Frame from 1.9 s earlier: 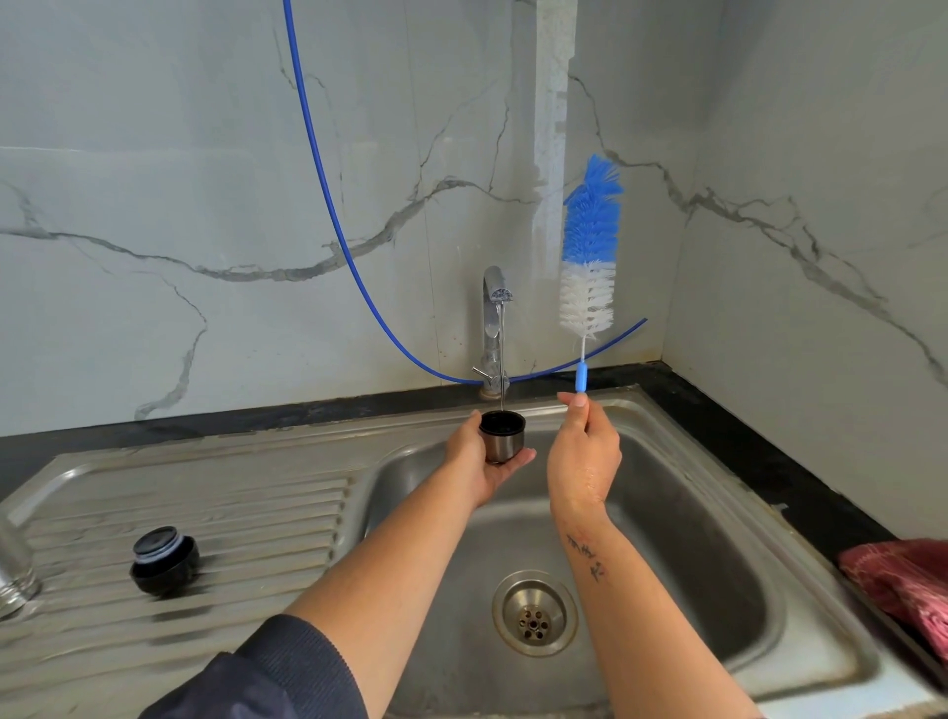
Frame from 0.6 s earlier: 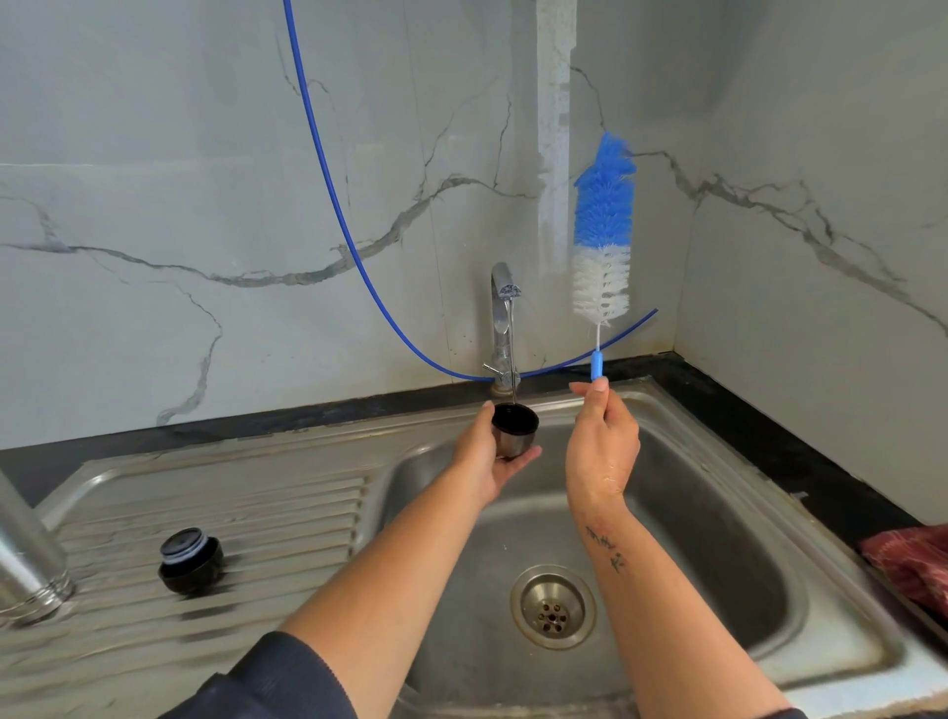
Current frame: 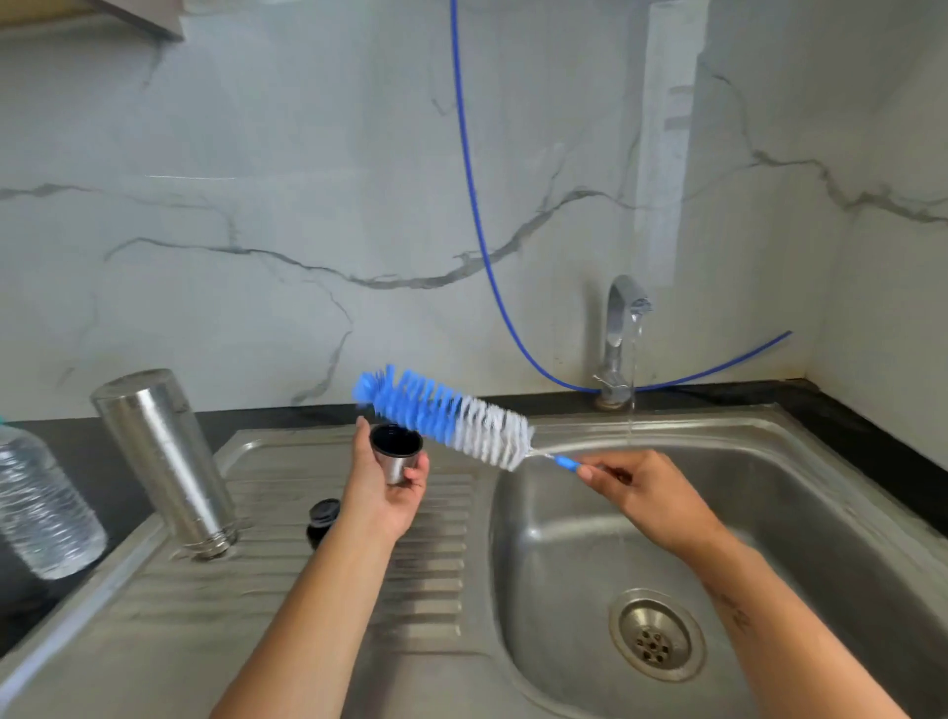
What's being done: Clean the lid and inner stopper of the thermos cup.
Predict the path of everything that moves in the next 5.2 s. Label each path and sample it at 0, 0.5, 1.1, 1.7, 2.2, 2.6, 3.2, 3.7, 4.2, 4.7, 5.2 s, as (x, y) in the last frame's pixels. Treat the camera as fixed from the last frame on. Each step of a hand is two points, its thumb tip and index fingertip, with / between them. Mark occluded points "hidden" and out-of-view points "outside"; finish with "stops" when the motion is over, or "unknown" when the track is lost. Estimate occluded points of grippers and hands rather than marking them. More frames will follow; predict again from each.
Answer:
blue and white bottle brush: (481, 430) (480, 463) (463, 459) (469, 461) (479, 464) (479, 470) (475, 464) (500, 441) (442, 418) (432, 438) (450, 411)
steel cup-shaped thermos lid: (396, 452) (361, 448) (350, 433) (385, 462) (384, 466) (371, 435) (368, 442) (361, 433) (402, 440) (384, 442) (410, 426)
left hand: (375, 414)/(406, 433) (357, 409)/(367, 427) (377, 404)/(374, 424) (391, 426)/(389, 452) (397, 439)/(398, 468) (395, 412)/(395, 433) (383, 414)/(385, 439) (379, 407)/(359, 423) (414, 414)/(421, 416) stops
right hand: (577, 467)/(566, 472) (584, 478)/(572, 469) (566, 471)/(576, 495) (576, 457)/(588, 473) (581, 454)/(594, 472) (568, 489)/(593, 526) (568, 475)/(587, 497) (589, 465)/(601, 481) (523, 489)/(493, 492) (503, 486)/(526, 516) (513, 475)/(507, 486)

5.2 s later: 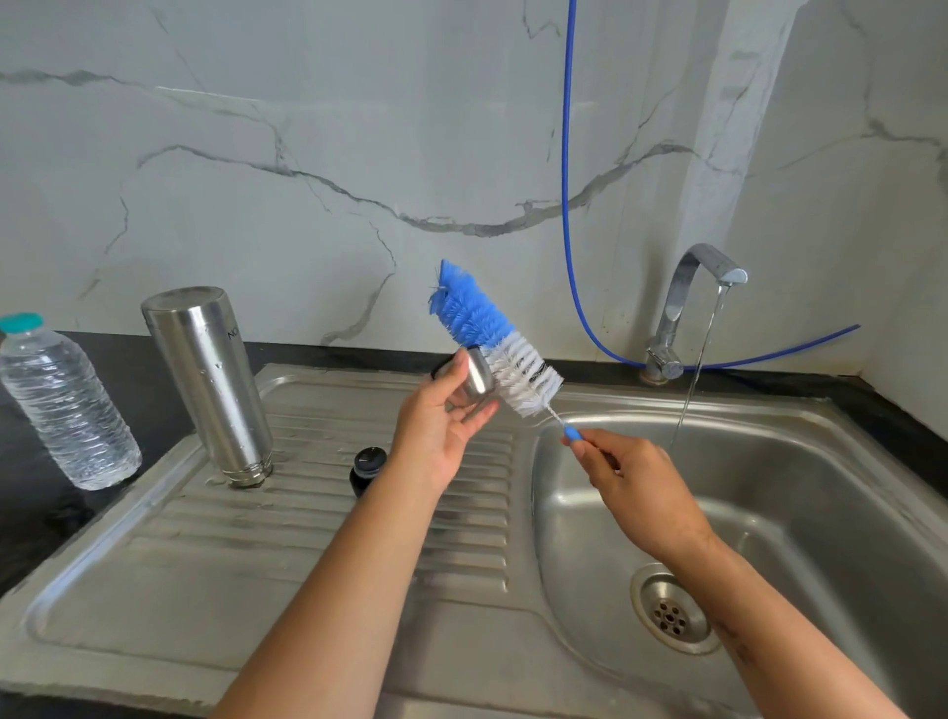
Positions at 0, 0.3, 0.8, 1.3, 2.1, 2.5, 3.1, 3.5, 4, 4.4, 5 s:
blue and white bottle brush: (515, 366) (510, 371) (502, 364) (495, 385) (494, 392) (506, 385) (502, 407) (514, 405) (515, 397) (510, 366) (532, 381)
steel cup-shaped thermos lid: (470, 377) (470, 394) (463, 387) (451, 402) (453, 415) (462, 416) (427, 396) (452, 400) (465, 411) (500, 419) (470, 397)
left hand: (472, 363)/(479, 366) (492, 372)/(502, 373) (467, 357)/(480, 359) (454, 373)/(472, 378) (444, 384)/(470, 384) (463, 384)/(470, 384) (412, 368)/(442, 373) (434, 377)/(465, 376) (443, 387)/(458, 393) (496, 388)/(507, 390) (457, 370)/(475, 382)
right hand: (579, 439)/(567, 449) (584, 441)/(570, 448) (573, 443)/(553, 448) (576, 452)/(576, 477) (576, 459)/(564, 468) (597, 454)/(587, 462) (589, 462)/(576, 473) (597, 463)/(576, 467) (595, 459)/(586, 474) (583, 446)/(586, 456) (617, 449)/(591, 448)

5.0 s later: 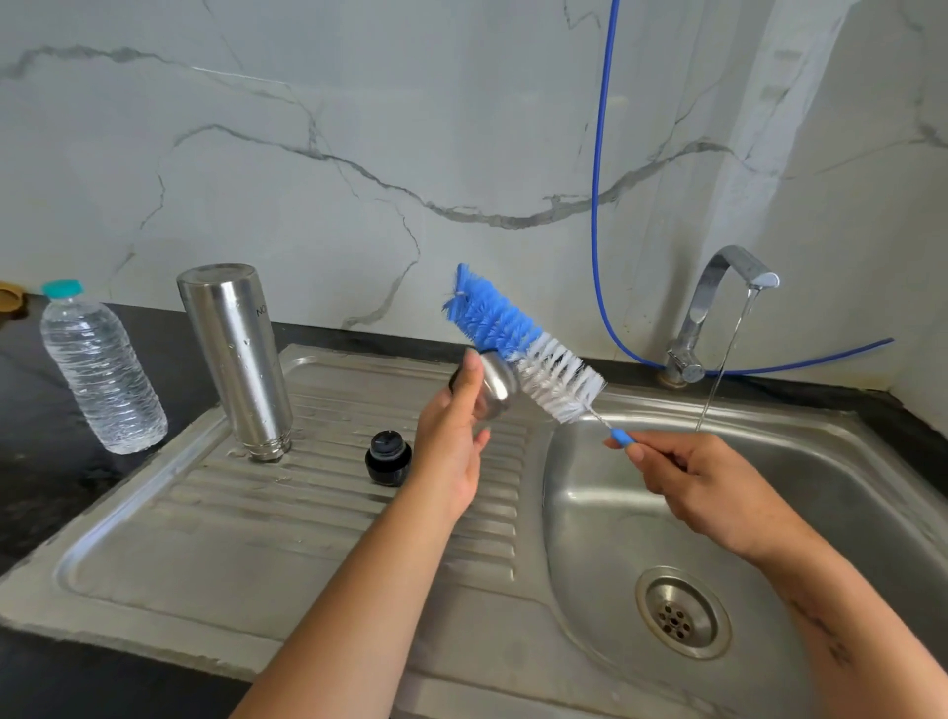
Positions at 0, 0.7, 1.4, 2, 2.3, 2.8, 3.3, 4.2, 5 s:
blue and white bottle brush: (551, 374) (539, 372) (550, 382) (583, 361) (580, 371) (577, 373) (579, 373) (524, 373) (522, 379)
steel cup-shaped thermos lid: (489, 385) (507, 403) (503, 390) (491, 391) (486, 397) (482, 417) stops
black thermos stopper: (388, 458) (388, 458) (388, 458) (388, 458) (388, 458) (388, 458) (391, 458) (716, 361) (715, 342)
left hand: (478, 358)/(494, 372) (508, 381)/(513, 383) (508, 376)/(513, 370) (511, 413)/(487, 393) (495, 419)/(481, 393) (502, 438)/(477, 397) (414, 492)/(407, 450) (764, 343)/(740, 355) (761, 321)/(737, 333)
right hand: (634, 447)/(607, 444) (617, 446)/(589, 425) (621, 450)/(590, 445) (638, 434)/(618, 426) (640, 441)/(618, 435) (638, 441)/(615, 434) (636, 441)/(614, 446) (624, 472)/(618, 490) (627, 477)/(637, 506)

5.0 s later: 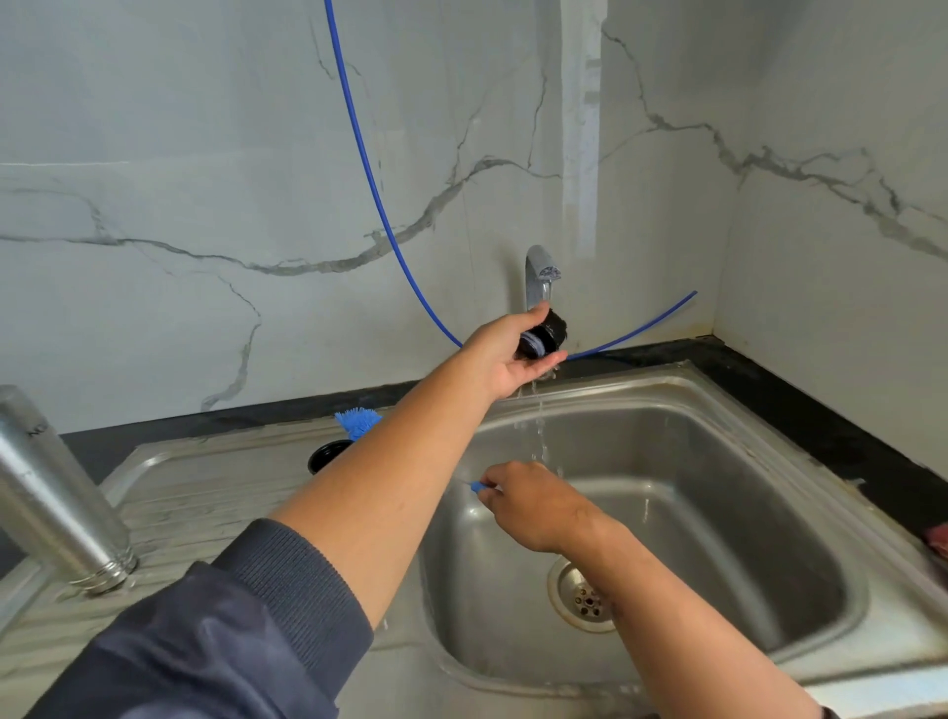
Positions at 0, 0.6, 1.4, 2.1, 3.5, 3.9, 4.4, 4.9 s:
blue and white bottle brush: (360, 422) (415, 421) (318, 456) (352, 428) (330, 426) (342, 430) (339, 427) (332, 445)
black thermos stopper: (542, 335) (343, 423) (272, 446) (344, 460) (341, 466) (336, 465) (309, 463) (287, 454)
left hand: (557, 310)/(549, 324) (332, 390)/(350, 401) (247, 414)/(274, 400) (323, 425)/(343, 417) (316, 441)/(337, 433) (306, 441)/(325, 433) (283, 437)/(297, 425) (276, 439)/(298, 430)
right hand: (485, 486)/(497, 512) (480, 467)/(483, 490) (409, 500)/(424, 541) (432, 474)/(443, 486) (414, 484)/(398, 474) (426, 483)/(426, 496) (433, 471)/(429, 477) (421, 485)/(428, 499)

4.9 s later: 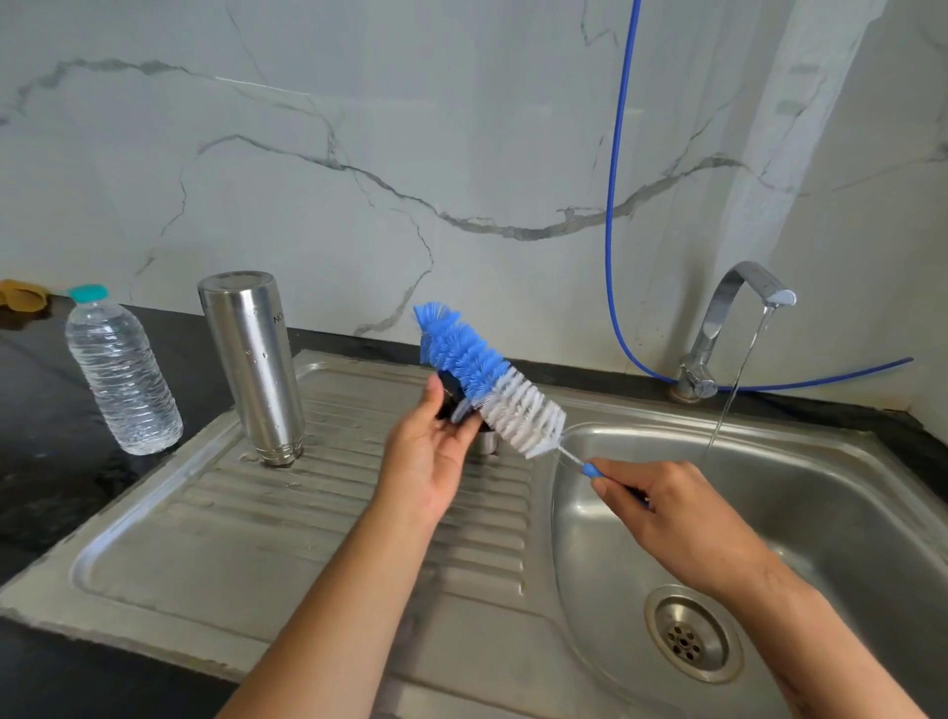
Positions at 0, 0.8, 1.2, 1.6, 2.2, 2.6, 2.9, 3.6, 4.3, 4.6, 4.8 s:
blue and white bottle brush: (515, 406) (538, 397) (542, 387) (550, 380) (527, 387) (531, 382) (535, 378) (533, 391) (532, 406) (575, 356) (826, 269)
black thermos stopper: (452, 399) (489, 409) (501, 397) (515, 402) (469, 387) (471, 388) (470, 393) (505, 424) (475, 399) (522, 428) (540, 436)
left hand: (465, 384)/(484, 382) (506, 397)/(511, 394) (492, 386)/(513, 383) (518, 400)/(516, 394) (473, 383)/(472, 372) (479, 379)/(477, 368) (479, 369)/(481, 377) (499, 380)/(507, 402) (481, 366)/(490, 386) (532, 400)/(532, 416) (552, 403)/(553, 421)
right hand: (598, 473)/(596, 488) (622, 465)/(622, 479) (618, 462)/(620, 471) (627, 456)/(626, 470) (609, 469)/(594, 464) (616, 464)/(596, 470) (615, 459)/(587, 451) (608, 474)/(586, 481) (614, 477)/(591, 487) (669, 433)/(645, 432) (822, 401)/(787, 386)

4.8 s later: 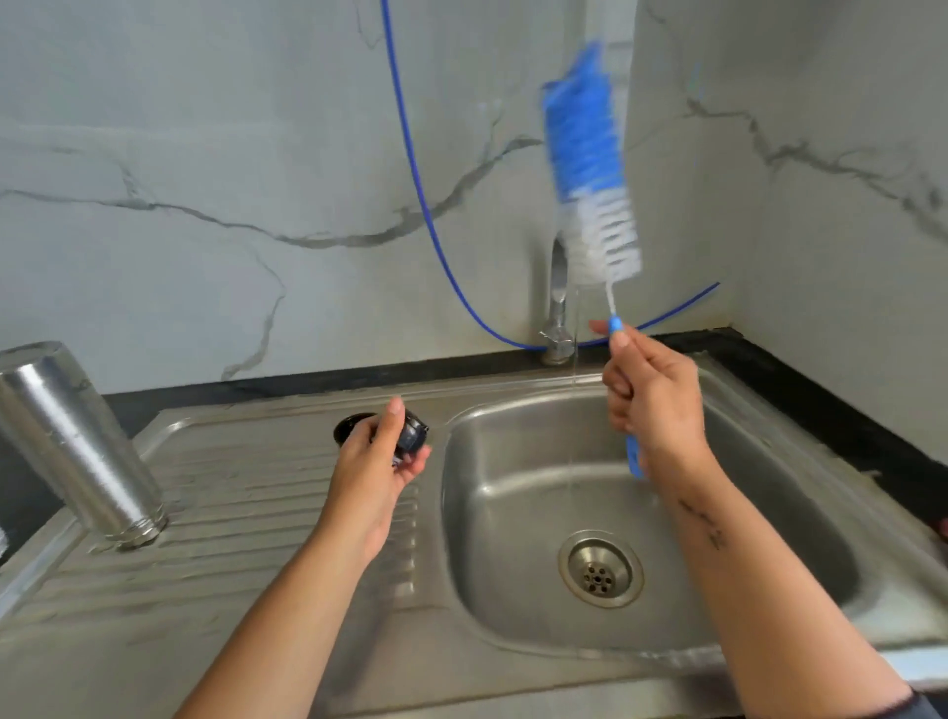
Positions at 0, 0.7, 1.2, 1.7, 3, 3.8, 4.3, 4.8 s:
blue and white bottle brush: (598, 225) (659, 257) (659, 257) (647, 253) (562, 236) (497, 280) (485, 289) (371, 366)
black thermos stopper: (403, 434) (576, 370) (576, 370) (572, 377) (447, 459) (295, 446) (304, 450) (304, 450)
left hand: (406, 400)/(414, 417) (576, 342)/(582, 367) (593, 348)/(584, 365) (603, 368)/(585, 368) (469, 490)/(440, 445) (320, 459)/(285, 445) (315, 453)/(269, 434) (364, 474)/(353, 485)
right hand: (624, 339)/(598, 332) (656, 344)/(648, 365) (655, 346)/(641, 369) (646, 344)/(622, 359) (588, 351)/(565, 342) (545, 374)/(523, 368) (537, 383)/(516, 379) (440, 410)/(446, 424)

